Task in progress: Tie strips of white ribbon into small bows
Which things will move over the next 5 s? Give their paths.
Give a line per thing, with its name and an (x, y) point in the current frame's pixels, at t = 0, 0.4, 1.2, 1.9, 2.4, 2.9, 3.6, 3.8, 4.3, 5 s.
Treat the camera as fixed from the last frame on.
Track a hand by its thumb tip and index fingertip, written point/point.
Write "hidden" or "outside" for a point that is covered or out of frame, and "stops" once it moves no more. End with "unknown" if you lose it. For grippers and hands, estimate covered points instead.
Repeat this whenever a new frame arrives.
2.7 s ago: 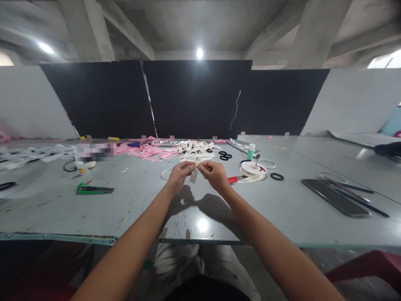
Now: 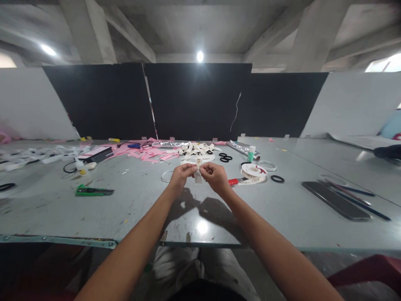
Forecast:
left hand: (198, 168)/(197, 168) (198, 169)/(198, 169) (199, 170)/(199, 171) (196, 167)/(196, 168) (194, 164)/(196, 165) (187, 159)/(189, 159) (183, 163)/(184, 160) (189, 175)/(191, 170) (183, 163)/(185, 162) (195, 169)/(194, 172)
right hand: (200, 170)/(201, 172) (203, 169)/(202, 171) (202, 171)/(201, 174) (202, 169)/(202, 172) (202, 166)/(201, 168) (202, 165)/(203, 168) (202, 166)/(203, 169) (206, 164)/(206, 167) (210, 163)/(209, 166) (201, 168)/(201, 170)

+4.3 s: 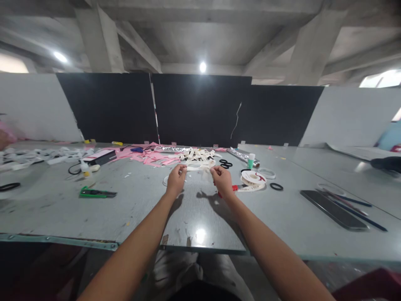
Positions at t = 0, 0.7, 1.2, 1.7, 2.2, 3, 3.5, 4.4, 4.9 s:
white ribbon strip: (202, 170) (198, 181) (195, 178) (195, 179) (195, 177) (199, 182) stops
black hair tie: (224, 166) (224, 166) (224, 166) (224, 166) (213, 169) (201, 174) stops
left hand: (185, 169)/(187, 167) (197, 174)/(196, 177) (197, 174)/(194, 176) (198, 176)/(193, 176) (193, 169)/(199, 176) (199, 176)/(199, 183) (200, 177)/(198, 175) (200, 174)/(198, 175) (200, 173)/(200, 175)
right hand: (211, 169)/(210, 172) (203, 173)/(202, 176) (224, 168)/(226, 164) (222, 169)/(221, 167) (218, 170)/(216, 168) (201, 171)/(203, 181) (199, 178)/(199, 182) stops

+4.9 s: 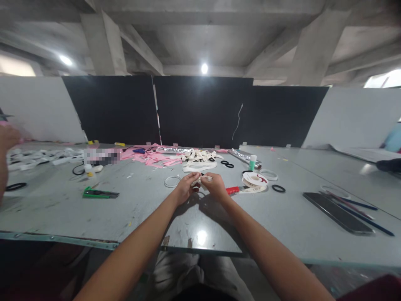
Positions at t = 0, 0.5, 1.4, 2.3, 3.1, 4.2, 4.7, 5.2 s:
black hair tie: (202, 176) (203, 175) (205, 172) (204, 172) (210, 166) (198, 178) (195, 183) (198, 183)
right hand: (202, 178)/(202, 182) (202, 178)/(202, 182) (205, 175)/(204, 179) (203, 176)/(201, 177) (210, 170)/(206, 171) (203, 183)/(197, 181) (201, 179)/(199, 178) (204, 176)/(202, 174)

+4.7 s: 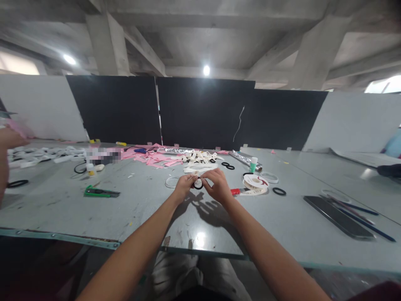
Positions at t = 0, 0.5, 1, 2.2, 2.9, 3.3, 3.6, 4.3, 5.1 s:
white ribbon strip: (198, 178) (198, 179) (196, 179) (200, 177) (202, 180) (203, 182) (203, 182) (211, 158) (200, 154)
left hand: (199, 176)/(197, 181) (200, 175)/(201, 180) (193, 171)/(199, 175) (203, 179)/(200, 179) (204, 179)/(202, 183) (205, 180)/(200, 182) (204, 179)/(201, 181) (203, 189)/(205, 190) (194, 170)/(196, 167)
right hand: (202, 180)/(200, 179) (205, 177)/(203, 175) (198, 185)/(198, 176) (204, 177)/(204, 182) (203, 179)/(203, 180) (204, 178)/(203, 179) (203, 179)/(202, 179) (206, 158)/(209, 161) (198, 158)/(200, 158)

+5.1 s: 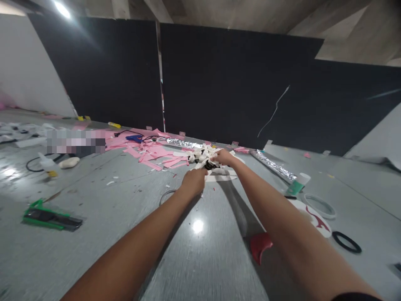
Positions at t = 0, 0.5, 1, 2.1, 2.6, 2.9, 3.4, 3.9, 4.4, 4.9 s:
white ribbon strip: (216, 176) (221, 187) (240, 213) (231, 221) (231, 218) (238, 210) (248, 217) (260, 246) (242, 239) (237, 220)
left hand: (203, 180)/(207, 175) (211, 198)/(216, 194) (248, 223)/(239, 215) (214, 210)/(227, 213) (226, 211)/(231, 203) (218, 202)/(220, 192) (233, 218)/(224, 228) (223, 212)/(235, 221) (219, 197)/(222, 203) (224, 203)/(228, 203)
right hand: (210, 160)/(214, 160) (228, 165)/(225, 165) (251, 215)/(240, 197) (249, 219)/(246, 207) (250, 228)/(249, 228) (276, 219)/(275, 228) (296, 239)/(279, 211) (318, 282)/(298, 227) (285, 248)/(269, 236) (266, 241)/(252, 207)

